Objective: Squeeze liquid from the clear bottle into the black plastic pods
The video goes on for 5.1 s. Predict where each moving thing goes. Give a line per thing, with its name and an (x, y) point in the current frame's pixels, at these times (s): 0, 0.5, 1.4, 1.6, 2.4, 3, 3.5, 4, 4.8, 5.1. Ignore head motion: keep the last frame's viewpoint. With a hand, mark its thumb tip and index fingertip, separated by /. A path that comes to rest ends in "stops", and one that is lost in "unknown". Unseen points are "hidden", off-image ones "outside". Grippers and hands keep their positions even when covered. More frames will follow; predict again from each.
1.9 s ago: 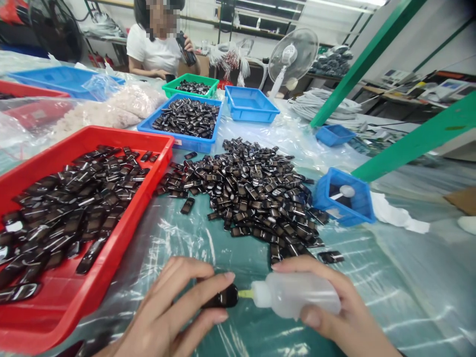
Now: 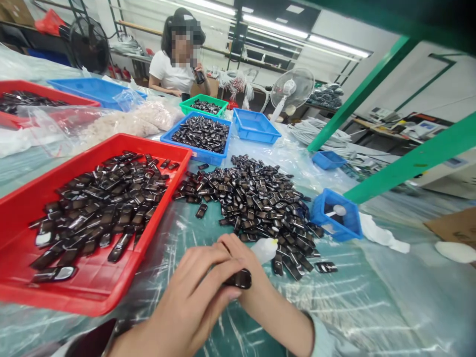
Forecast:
clear squeeze bottle with yellow nozzle: (264, 250) (264, 250) (264, 250) (262, 252) (300, 259) (298, 271) (294, 274) (293, 274) (295, 267) (297, 265)
black plastic pod: (202, 210) (202, 210) (202, 210) (203, 211) (218, 257) (226, 251) (234, 266) (235, 272) (235, 265) (236, 258)
left hand: (229, 285)/(245, 267) (223, 278)/(238, 261) (188, 232)/(203, 209) (206, 223)/(210, 210) (221, 251)/(218, 263) (227, 257)/(238, 244) (238, 272)/(246, 258) (243, 278)/(250, 264) (237, 272)/(244, 262) (218, 262)/(241, 244)
right hand: (223, 255)/(218, 268) (253, 279)/(255, 280) (285, 250)/(291, 233) (255, 259)/(259, 240) (295, 263)/(287, 241) (285, 275)/(285, 258) (292, 280)/(279, 264) (296, 278)/(279, 265) (295, 277)/(283, 261) (294, 274)/(284, 258)

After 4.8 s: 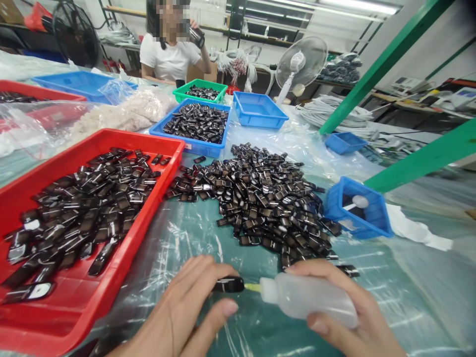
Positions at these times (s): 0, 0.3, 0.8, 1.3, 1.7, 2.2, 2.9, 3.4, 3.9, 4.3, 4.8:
clear squeeze bottle with yellow nozzle: (309, 298) (311, 294) (313, 294) (301, 268) (263, 251) (263, 251) (263, 251) (263, 251) (263, 251) (276, 255) (295, 266)
black plastic pod: (229, 285) (232, 272) (233, 275) (212, 248) (212, 249) (225, 276) (232, 293) (238, 306) hidden hidden hidden
black plastic pod: (224, 221) (224, 221) (224, 221) (224, 221) (224, 221) (224, 221) (224, 221) (224, 221) (224, 221) (228, 222) (213, 261)
left hand: (231, 294)/(241, 278) (211, 276)/(237, 255) (214, 279)/(237, 256) (203, 256)/(217, 237) (203, 256)/(217, 239) (208, 280)/(226, 261) (215, 295)/(235, 274) (214, 299)/(242, 285) (178, 240)/(179, 209) (232, 231)/(231, 220) (223, 256)/(218, 265)
right hand: (308, 307)/(292, 277) (307, 302)/(293, 272) (311, 306)/(297, 275) (297, 270)/(282, 248) (277, 271)/(290, 254) (232, 256)/(218, 269) (262, 295)/(255, 297) (250, 298)/(248, 288) (288, 257)/(298, 232) (269, 262)/(271, 242) (284, 272)/(284, 248)

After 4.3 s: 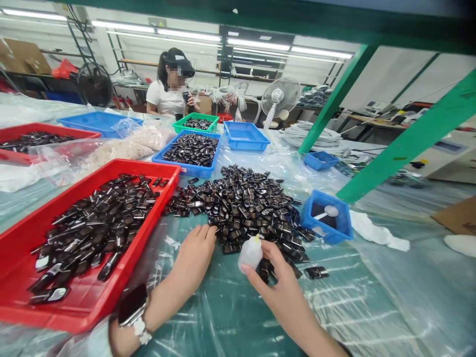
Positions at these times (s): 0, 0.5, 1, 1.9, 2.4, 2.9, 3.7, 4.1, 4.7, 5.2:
clear squeeze bottle with yellow nozzle: (250, 255) (261, 260) (262, 268) (259, 282) (258, 276) (258, 277) (261, 273) (258, 271) (254, 253) (231, 249)
black plastic pod: (216, 233) (202, 265) (205, 255) (209, 274) (210, 280) (209, 282) (213, 271) (213, 272) (193, 246) (189, 246)
left hand: (219, 241)/(218, 231) (209, 260)/(205, 269) (203, 254)/(214, 256) (211, 279)/(223, 266) (213, 290)/(223, 273) (215, 290)/(222, 273) (203, 276)/(221, 258) (202, 276)/(219, 259) (188, 254)/(200, 237) (189, 252)/(198, 237)
right hand: (246, 262)/(249, 246) (256, 269)/(256, 249) (264, 274)/(261, 252) (263, 292)/(255, 270) (264, 287)/(255, 271) (261, 288)/(254, 273) (261, 284)/(258, 266) (262, 281)/(257, 267) (265, 262)/(255, 248) (240, 276)/(237, 270)

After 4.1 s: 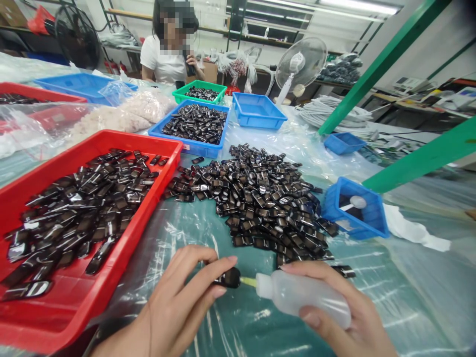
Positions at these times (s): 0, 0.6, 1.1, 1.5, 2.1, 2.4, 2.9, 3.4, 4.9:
clear squeeze bottle with yellow nozzle: (303, 297) (289, 264) (254, 252) stops
black plastic pod: (227, 278) (202, 245) (197, 245) (212, 267) (221, 286) (229, 317) (204, 265) (213, 268) (225, 293)
left hand: (212, 281)/(234, 261) (195, 253)/(211, 234) (196, 251)/(208, 234) (202, 271)/(217, 253) (206, 285)/(229, 271) (210, 310)/(235, 289) (201, 275)/(215, 252) (210, 277)/(225, 254) (215, 298)/(234, 277)
right hand: (298, 298)/(285, 275) (296, 270)/(278, 247) (257, 279)/(256, 274) (219, 263)/(206, 268) (236, 290)/(237, 288) (232, 297)/(231, 292) (228, 278)/(226, 269) (232, 277)/(227, 278) (236, 282)/(234, 275)

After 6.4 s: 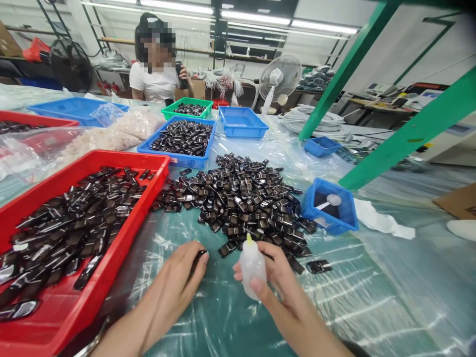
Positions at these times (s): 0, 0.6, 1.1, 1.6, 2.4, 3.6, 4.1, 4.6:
clear squeeze bottle with yellow nozzle: (253, 268) (269, 263) (271, 283) (267, 283) (265, 285) hidden hidden hidden
black plastic pod: (199, 257) (204, 254) (200, 262) (200, 269) (206, 284) (206, 292) (205, 291) (199, 278)
left hand: (207, 255)/(207, 264) (203, 256)/(211, 257) (198, 268)/(208, 253) (199, 273)/(210, 261) (200, 290)/(212, 272) (199, 299)/(216, 267) (198, 300)/(215, 265) (190, 283)/(205, 256)
right hand: (253, 271)/(247, 249) (259, 266)/(261, 240) (262, 282)/(262, 266) (259, 282)/(258, 267) (262, 283)/(257, 271) unknown

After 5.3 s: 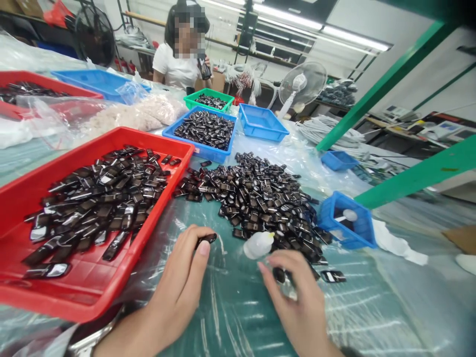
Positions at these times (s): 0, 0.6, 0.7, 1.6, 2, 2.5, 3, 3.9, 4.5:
clear squeeze bottle with yellow nozzle: (258, 245) (258, 245) (258, 245) (258, 245) (258, 245) (258, 245) (262, 262) (257, 253) (262, 255)
black plastic pod: (207, 239) (214, 254) (218, 261) (231, 276) (237, 287) hidden hidden hidden hidden
bunch of black plastic pods: (199, 185) (199, 185) (199, 185) (199, 185) (199, 185) (199, 185) (206, 176) (221, 210) (224, 215)
left hand: (206, 243)/(216, 236) (212, 256)/(227, 246) (215, 268)/(231, 253) (227, 283)/(241, 262) (233, 296)/(255, 274) (192, 227)/(189, 190) (215, 180)/(210, 170) (227, 220)/(228, 205) (226, 220)/(232, 201)
right hand: (259, 262)/(261, 257) (232, 254)/(218, 256) (238, 259)/(226, 264) (246, 271)/(246, 277) (243, 283)/(236, 281) (265, 258)/(282, 226) (257, 270)/(257, 251) (255, 259)/(250, 242) (258, 258)/(254, 240)

